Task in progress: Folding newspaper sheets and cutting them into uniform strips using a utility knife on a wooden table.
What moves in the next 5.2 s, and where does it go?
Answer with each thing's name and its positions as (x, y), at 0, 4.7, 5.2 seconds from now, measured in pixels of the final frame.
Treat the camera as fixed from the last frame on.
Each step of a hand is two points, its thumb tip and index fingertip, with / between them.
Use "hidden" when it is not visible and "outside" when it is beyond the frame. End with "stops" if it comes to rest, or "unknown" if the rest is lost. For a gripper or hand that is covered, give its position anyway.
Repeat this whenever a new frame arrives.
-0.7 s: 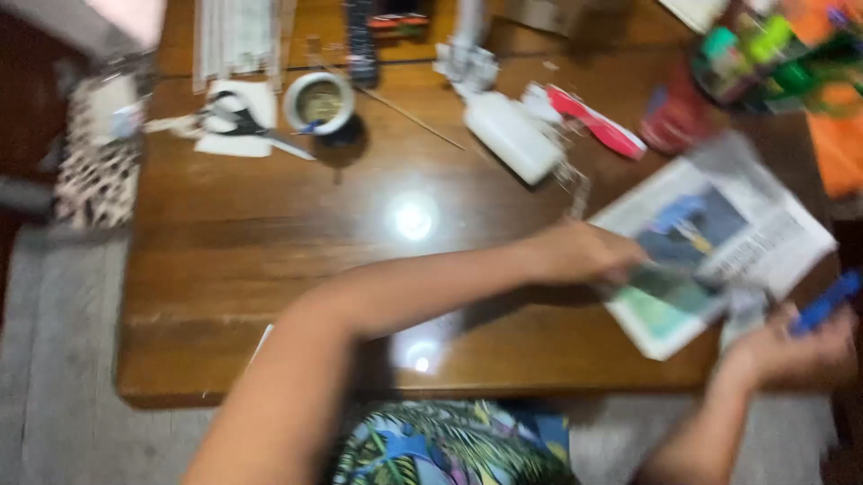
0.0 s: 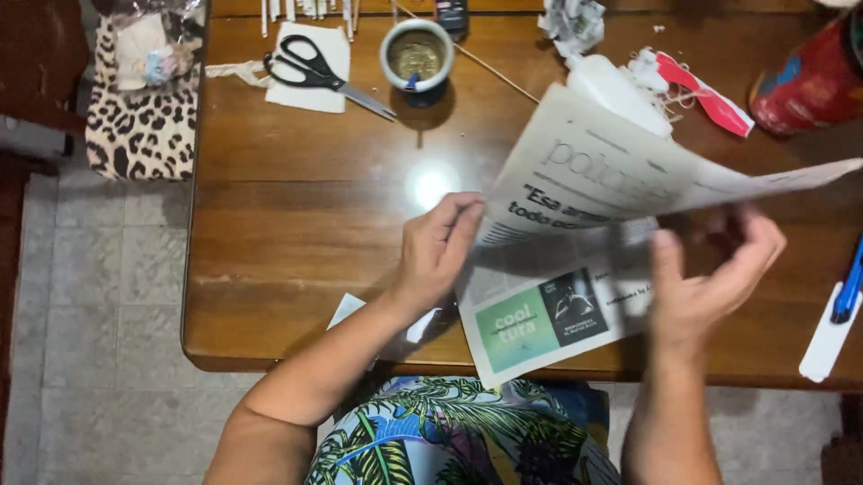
left hand: (476, 213)/(488, 205) (306, 120)/(287, 139) (332, 131)/(323, 132)

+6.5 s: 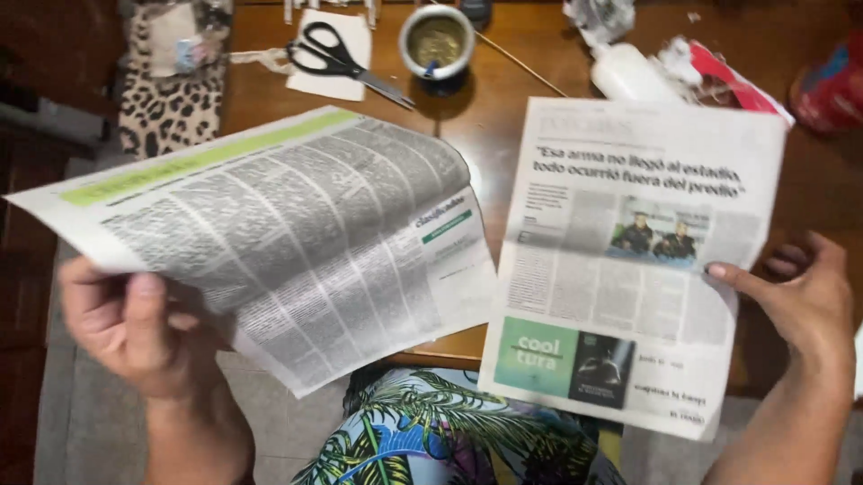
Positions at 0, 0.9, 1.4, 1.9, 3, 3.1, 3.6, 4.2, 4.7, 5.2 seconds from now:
classifieds newspaper sheet with green band: (297, 236) (333, 251) (344, 263) (365, 268) (492, 269) (498, 266) (497, 230) (490, 281) stops
left hand: (142, 285)/(124, 271) (172, 293)/(155, 256) (202, 281)/(183, 275) (225, 280)/(212, 267) (382, 344)/(415, 296) (390, 335)/(416, 289) (400, 272)/(384, 274) (467, 257)/(465, 235) (541, 223)/(537, 205) (542, 207)/(538, 200)

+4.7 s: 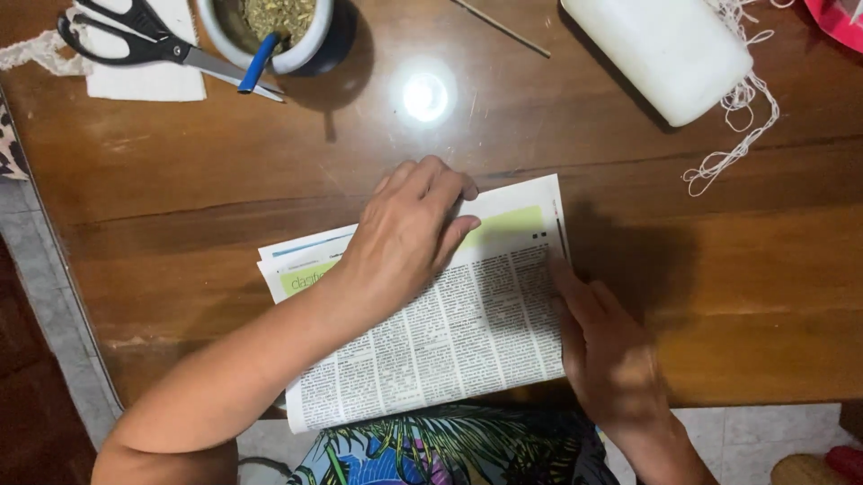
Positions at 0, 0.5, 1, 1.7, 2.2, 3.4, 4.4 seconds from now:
left hand: (477, 219)/(468, 196) (475, 201)/(467, 191) (476, 196)/(466, 193) (467, 226)/(521, 198) (512, 251)/(523, 203) (513, 262)/(526, 206) (513, 266)/(526, 204)

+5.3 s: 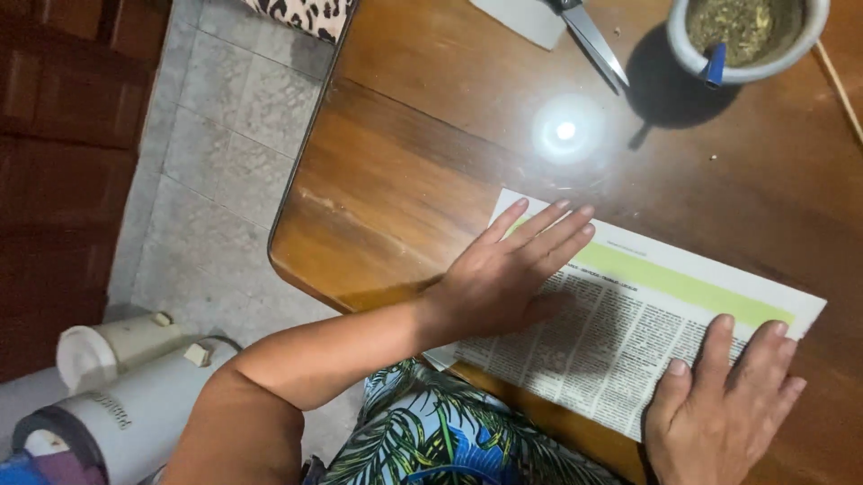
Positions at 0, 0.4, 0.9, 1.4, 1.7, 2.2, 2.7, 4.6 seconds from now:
classifieds newspaper sheet with green band: (620, 323) (633, 308) (634, 278) (639, 268) (633, 265) (684, 258) (680, 268) (721, 263)
left hand: (570, 297)/(587, 230) (546, 298)/(613, 282) (512, 290)/(612, 263) (490, 317)/(615, 255) (500, 323)/(610, 245) (530, 312)/(650, 235) (513, 313)/(640, 242) (787, 397)/(814, 364)
right hand: (680, 361)/(728, 316) (675, 337)/(728, 293) (615, 367)/(637, 294) (595, 348)/(614, 295) (525, 315)/(556, 311) (540, 308)/(587, 301) (562, 323)/(611, 309) outside

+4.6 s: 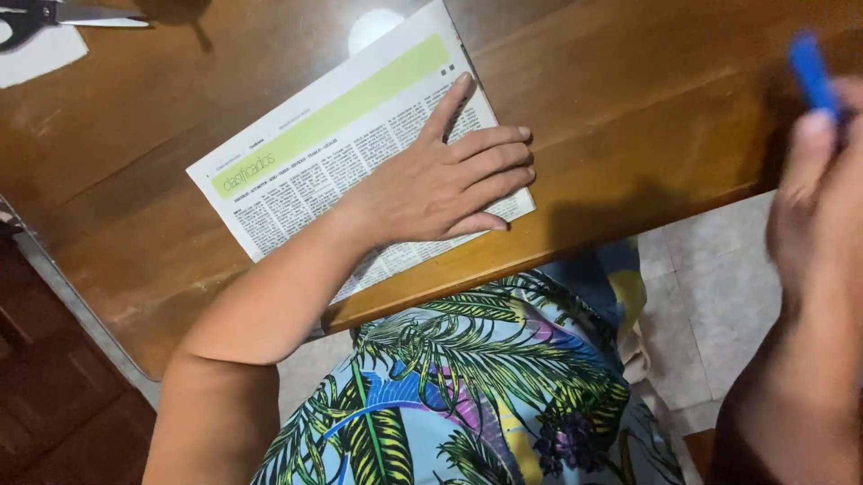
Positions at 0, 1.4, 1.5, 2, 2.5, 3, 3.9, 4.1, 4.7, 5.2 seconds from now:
classifieds newspaper sheet with green band: (364, 159) (371, 154) (371, 154) (368, 155) (370, 153) (370, 155) (371, 173) (388, 173) (435, 140) (473, 135)
blue utility knife: (817, 84) (611, 183) (617, 183) (636, 192) (646, 177) (626, 192) (536, 240) (496, 254) (435, 269) (416, 291)
left hand: (515, 230)/(532, 166) (519, 227)/(542, 182) (520, 225)/(547, 180) (522, 200)/(539, 146) (524, 198)/(534, 167) (523, 203)/(544, 148) (536, 182)/(499, 68) (552, 181)/(496, 69) (583, 147)/(534, 61) (618, 136)/(578, 63)
right hand: (785, 141)/(789, 108) (598, 177)/(571, 183) (593, 182)/(580, 188) (625, 187)/(606, 189) (644, 171)/(629, 164) (611, 194)/(590, 191) (499, 234)/(520, 260) (455, 253)/(480, 274) (398, 272)/(416, 278) (392, 293)/(410, 298)

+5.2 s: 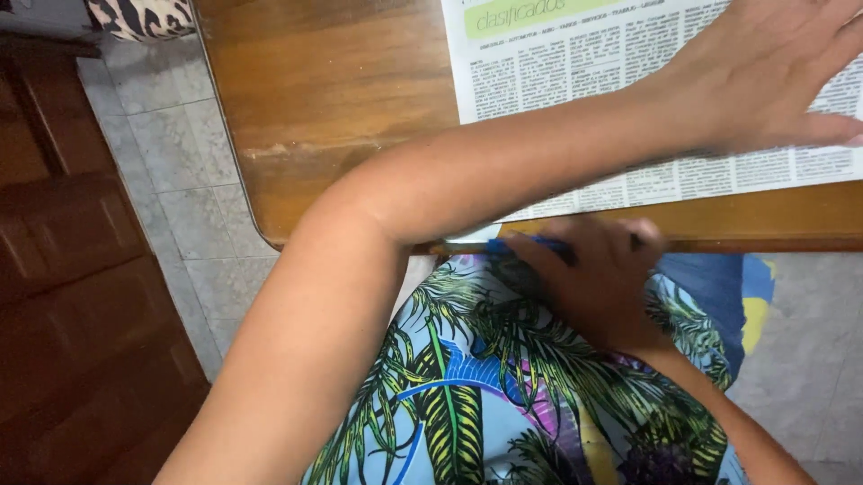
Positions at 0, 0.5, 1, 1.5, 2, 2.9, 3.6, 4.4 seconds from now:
classifieds newspaper sheet with green band: (661, 88) (588, 90) (599, 99) (725, 51) (695, 57) (490, 209) (527, 164) (567, 161)
blue utility knife: (533, 247) outside outside stops
left hand: outside (637, 102)/outside (594, 80)/outside outside outside (497, 315)/(508, 313) (449, 250)/(487, 248) (417, 190)/(375, 166)
right hand: (523, 242)/(539, 252) outside (747, 107)/outside outside outside (695, 189)/(728, 74) (678, 253)/(635, 227) (762, 135)/(782, 118)

